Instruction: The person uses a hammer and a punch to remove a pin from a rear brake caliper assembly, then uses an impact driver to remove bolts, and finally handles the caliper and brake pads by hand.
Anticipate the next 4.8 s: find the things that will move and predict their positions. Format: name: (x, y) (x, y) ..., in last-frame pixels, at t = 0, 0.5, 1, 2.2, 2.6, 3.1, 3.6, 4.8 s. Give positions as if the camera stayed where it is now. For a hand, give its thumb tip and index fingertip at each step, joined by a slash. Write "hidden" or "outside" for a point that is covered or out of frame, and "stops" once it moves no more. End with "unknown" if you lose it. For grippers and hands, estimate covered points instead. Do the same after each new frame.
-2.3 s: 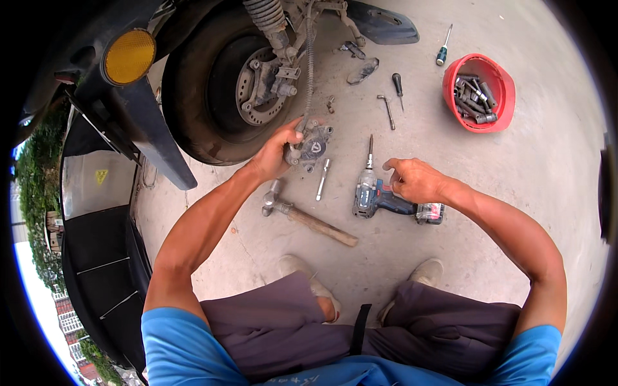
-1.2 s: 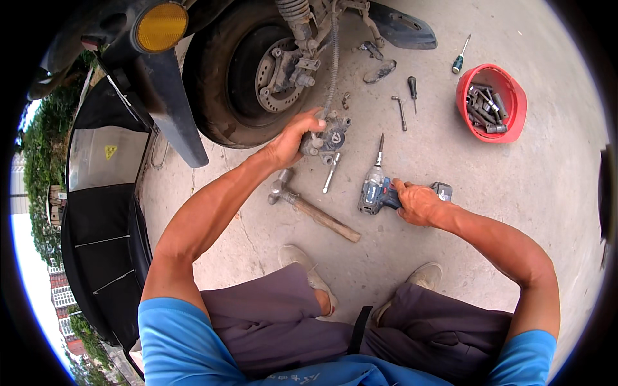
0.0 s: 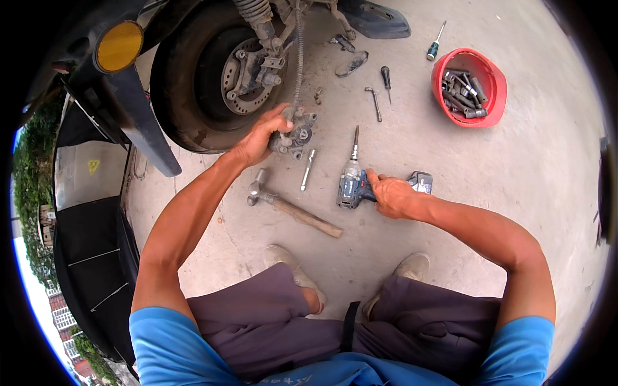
brake caliper: (295, 132) (301, 126) (313, 113) (309, 109) (309, 109) (309, 109) (309, 104) (311, 133)
screwdriver bit with socket adapter: (355, 143) (355, 143) (357, 146) (350, 150) (371, 117) (356, 100) stops
coil-wrapped brake hose: (300, 60) (304, 55) (307, 42) (304, 42) (304, 42) (304, 42) (300, 37) (312, 56)
left hand: (289, 124)/(306, 112) (298, 126)/(298, 109) (315, 118)/(304, 102) (355, 173)/(342, 172) (352, 178)/(340, 174) (300, 121)/(278, 122) (321, 102)/(293, 92) (312, 107)/(306, 111)
right hand: (379, 205)/(373, 169) (372, 178)/(373, 159) (353, 141)/(365, 147) (347, 137)/(353, 138) (369, 104)/(377, 108) (445, 94)/(445, 82) (460, 114)/(459, 107) (399, 112)/(403, 129)

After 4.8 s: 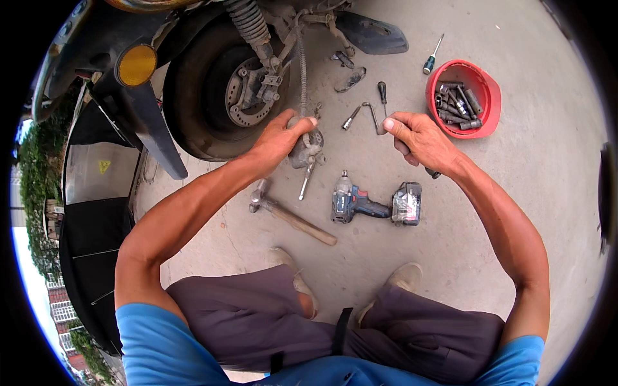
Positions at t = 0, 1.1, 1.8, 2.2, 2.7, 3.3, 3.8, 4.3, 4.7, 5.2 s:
brake caliper: (307, 147) (302, 142) (294, 138) (290, 134) (278, 141) (287, 139) (286, 137) (285, 138) (283, 137) (277, 145)
cordless impact wrench: (369, 206) (369, 206) (369, 206) (369, 206) (369, 206) (375, 206) (400, 199) (391, 204) (389, 193) (381, 200)
long deep socket: (431, 171) (310, 153) (319, 153) (313, 151) (318, 151) (323, 154) (318, 158) (314, 170) (314, 164) (316, 163)
coil-wrapped brake hose: (303, 75) (299, 71) (288, 71) (284, 73) (272, 79) (297, 73) (308, 77) (313, 83) (294, 76) (283, 74)
left hand: (307, 122)/(303, 126) (309, 125)/(298, 122) (310, 166)/(299, 111) (310, 166)/(308, 140) (294, 163)/(289, 150) (296, 161)/(289, 148) (293, 163)/(285, 149) (288, 165)/(281, 150) (284, 142)/(280, 103) (283, 117)/(289, 123)
right hand: (386, 126)/(392, 142) (315, 159)/(322, 153) (326, 155)/(326, 149) (318, 153)/(320, 143) (373, 132)/(383, 114) (378, 217)/(371, 190) (376, 202)/(380, 203) (367, 216)/(372, 200) (364, 210)/(366, 193) (367, 204)/(363, 202)

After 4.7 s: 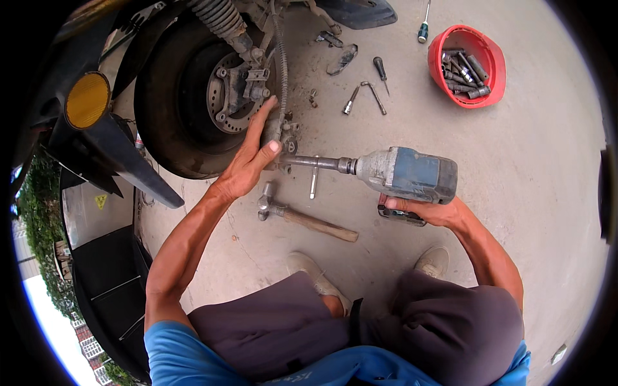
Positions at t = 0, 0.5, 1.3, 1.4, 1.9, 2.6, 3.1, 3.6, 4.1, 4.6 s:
brake caliper: (281, 138) (270, 147) (288, 135) (288, 137) (291, 136) (295, 137) (291, 139) (274, 162) (293, 177) (292, 191)
cordless impact wrench: (410, 183) (403, 195) (407, 190) (407, 189) (408, 183) (407, 172) (406, 169) (406, 167) (416, 167) (412, 169)
long deep socket: (322, 162) (324, 161) (332, 158) (332, 158) (335, 154) (340, 145) (340, 141) (351, 128) (365, 129) (360, 132)
coil-wrapped brake hose: (284, 68) (264, 68) (283, 58) (277, 60) (279, 60) (287, 58) (291, 58) (307, 68) stops
left hand: (283, 144)/(270, 99) (276, 115)/(285, 120) (275, 104)/(284, 117) (273, 107)/(283, 119) (279, 106)/(288, 117) (281, 107)/(291, 122) (280, 111)/(283, 125) (261, 132)/(270, 144) (290, 154)/(297, 167) (307, 171)/(298, 174)
right hand: (385, 206)/(384, 185) (389, 200)/(382, 195) (386, 204)/(390, 198) (386, 203)/(389, 197) (390, 196)/(393, 190) (394, 178)/(398, 181) (394, 170)/(396, 175) (398, 156)/(391, 163) (415, 154)/(404, 163) (413, 156)/(403, 167)

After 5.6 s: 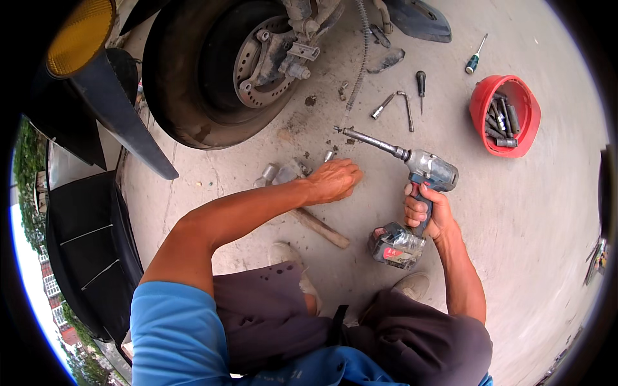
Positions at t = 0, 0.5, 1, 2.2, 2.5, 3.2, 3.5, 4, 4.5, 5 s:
cordless impact wrench: (421, 198) (420, 198) (421, 199) (431, 204) (415, 216) (432, 209) (420, 222) (436, 214) (431, 219) (430, 210)
long deep socket: (376, 142) (373, 142) (373, 142) (378, 146) (373, 153) (373, 151) (376, 158) (376, 154) stops
coil-wrapped brake hose: (365, 58) (365, 58) (362, 59) (356, 64) (366, 64) (352, 64) (367, 68) (357, 64) (365, 66) (369, 67)
small copper washer: (338, 147) (328, 126) (328, 129) hidden hidden hidden hidden hidden hidden hidden
left hand: (348, 187)/(352, 180) (327, 128)/(325, 126) (330, 134)/(329, 129) (332, 136)/(331, 134) (332, 133)/(331, 132) (327, 136)/(322, 137) (329, 137)/(326, 138) (325, 139)/(322, 140) (327, 141)/(324, 140) (331, 138)/(328, 139)
right hand: (424, 184)/(410, 192) (423, 183)/(410, 191) (422, 184)/(409, 191) (426, 192)/(416, 196) (411, 201)/(401, 206) (424, 196)/(413, 200) (421, 208)/(409, 215) (429, 203)/(420, 210) (434, 199)/(414, 213) (432, 191)/(415, 202)

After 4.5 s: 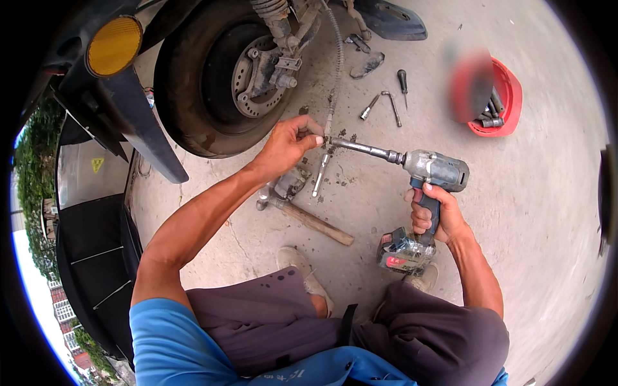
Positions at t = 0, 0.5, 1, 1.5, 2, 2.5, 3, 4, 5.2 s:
brake caliper: (293, 181) (293, 181) (293, 181) (293, 181) (293, 181) (293, 181) (293, 181) (292, 181) (321, 183)
cordless impact wrench: (426, 199) (426, 195) (425, 184) (433, 169) (440, 172) (433, 174) stops
long deep socket: (368, 150) (370, 147) (366, 135) (353, 114) (362, 104) stops
coil-wrapped brake hose: (340, 66) (344, 66) (344, 62) (338, 55) (340, 50) (340, 59) stops
left hand: (320, 142)/(318, 142) (324, 139)/(322, 140) (323, 131)/(322, 131) (320, 116)/(320, 113) (323, 107)/(330, 102) (297, 128)/(303, 120) (371, 208)/(381, 180) (290, 202)/(275, 169) (300, 181)/(329, 169)
right hand: (427, 182)/(410, 200) (425, 178)/(411, 190) (419, 173)/(404, 178) (430, 162)/(426, 170) (442, 186)/(452, 179) (444, 192)/(455, 181) (448, 193)/(461, 178) (468, 197)/(467, 162) (332, 218)/(347, 173)

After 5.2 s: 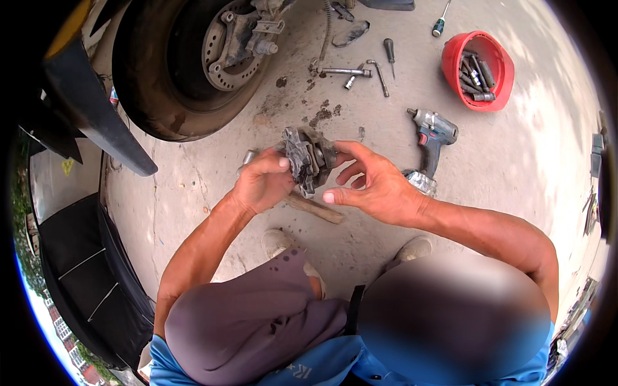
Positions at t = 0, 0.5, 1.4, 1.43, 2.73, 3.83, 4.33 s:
brake caliper: (309, 160) (314, 162) (322, 167) stops
left hand: (285, 160)/(316, 144) (290, 159)/(317, 146) (300, 165)/(322, 145) (300, 165)/(322, 145) (300, 161)/(322, 141) (307, 171)/(320, 138) (310, 177)/(317, 135)
right hand: (326, 200)/(336, 147) (341, 183)/(342, 156) (344, 192)/(346, 149) (344, 192)/(346, 149) (343, 182)/(346, 148) (347, 189)/(347, 149) (352, 188)/(347, 148)

